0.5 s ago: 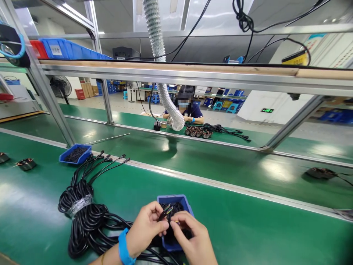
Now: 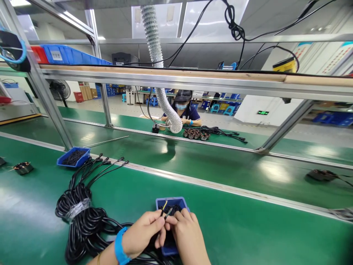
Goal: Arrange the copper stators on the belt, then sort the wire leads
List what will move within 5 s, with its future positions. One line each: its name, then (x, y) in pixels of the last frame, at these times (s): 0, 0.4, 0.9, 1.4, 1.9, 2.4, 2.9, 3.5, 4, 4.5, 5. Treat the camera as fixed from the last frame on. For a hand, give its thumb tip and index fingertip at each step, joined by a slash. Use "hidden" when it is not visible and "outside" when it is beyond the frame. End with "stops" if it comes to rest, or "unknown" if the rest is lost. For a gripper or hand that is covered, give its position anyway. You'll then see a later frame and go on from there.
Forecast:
left hand: (168, 217)/(175, 229) (169, 215)/(167, 225) (169, 219)/(165, 224) (171, 221)/(166, 226) (172, 221)/(166, 227) (171, 219)/(165, 226) (171, 220)/(166, 225) (172, 223)/(166, 229) stops
right hand: (173, 220)/(169, 226) (173, 216)/(170, 221) (176, 218)/(172, 216) (176, 218)/(172, 216) (177, 219)/(173, 216) (177, 216)/(174, 220) (172, 218)/(169, 222) (175, 216)/(172, 220) (175, 216)/(171, 222) (174, 219)/(171, 222) (177, 217)/(177, 213)

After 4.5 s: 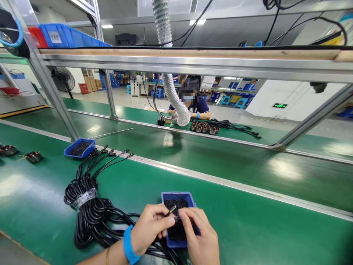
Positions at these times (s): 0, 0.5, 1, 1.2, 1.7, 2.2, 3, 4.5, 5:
black cable with colored wire leads: (169, 214) (170, 215) (169, 214) (169, 214) (169, 211) (163, 206) (171, 211) (170, 219) (170, 217)
short black sleeve: (168, 213) (169, 214) (169, 214) (168, 214) (169, 210) (163, 205) hidden hidden hidden
left hand: (180, 218)/(174, 223) (180, 218)/(173, 225) (179, 218)/(173, 225) (179, 218)/(173, 225) (178, 220)/(173, 217) (174, 212)/(169, 209) (176, 210)/(172, 213) (179, 223)/(177, 226) (177, 219)/(172, 224)
right hand: (181, 214)/(177, 217) (185, 213)/(184, 209) (185, 216)/(182, 213) (184, 216)/(181, 213) (180, 218)/(177, 219) (190, 249)/(187, 254) (183, 210)/(176, 205) (180, 217)/(177, 217) (187, 216)/(179, 214)

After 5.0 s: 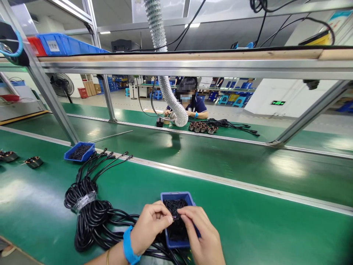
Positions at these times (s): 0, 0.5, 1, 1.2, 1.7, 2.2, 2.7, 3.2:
left hand: (175, 218)/(171, 224) (177, 218)/(173, 222) (176, 215)/(171, 223) (176, 216)/(171, 223) (176, 219)/(172, 226) (178, 222)/(174, 227) (176, 225)/(170, 216) (179, 225)/(166, 217)
right hand: (185, 216)/(178, 214) (183, 219)/(175, 217) (184, 218)/(176, 213) (182, 220)/(176, 216) (185, 222)/(178, 219) (186, 224)/(177, 218) (180, 223)/(176, 218) (176, 219)/(173, 221)

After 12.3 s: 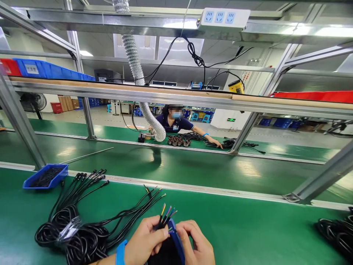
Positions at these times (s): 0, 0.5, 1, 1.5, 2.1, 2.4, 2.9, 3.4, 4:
black cable with colored wire leads: (163, 223) (163, 222) (162, 223) (162, 223) (163, 226) (163, 226) (163, 228) (164, 230) (163, 231)
left hand: (172, 231)/(166, 236) (174, 229)/(169, 233) (174, 227)/(168, 233) (175, 228)/(167, 234) (177, 232)/(170, 236) (177, 232)/(170, 237) (177, 235)/(172, 238) (178, 238)/(172, 241) (176, 240)/(169, 243)
right hand: (179, 228)/(174, 233) (176, 228)/(173, 235) (176, 228)/(173, 232) (178, 229)/(173, 231) (183, 231)/(179, 233) (182, 231)/(178, 234) (180, 230)/(174, 227) (183, 233)/(178, 234) (181, 237)/(172, 236)

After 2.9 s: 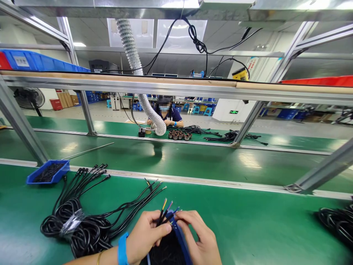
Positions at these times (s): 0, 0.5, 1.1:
right hand: (181, 221)/(174, 218) (183, 224)/(178, 225) (181, 228)/(173, 228)

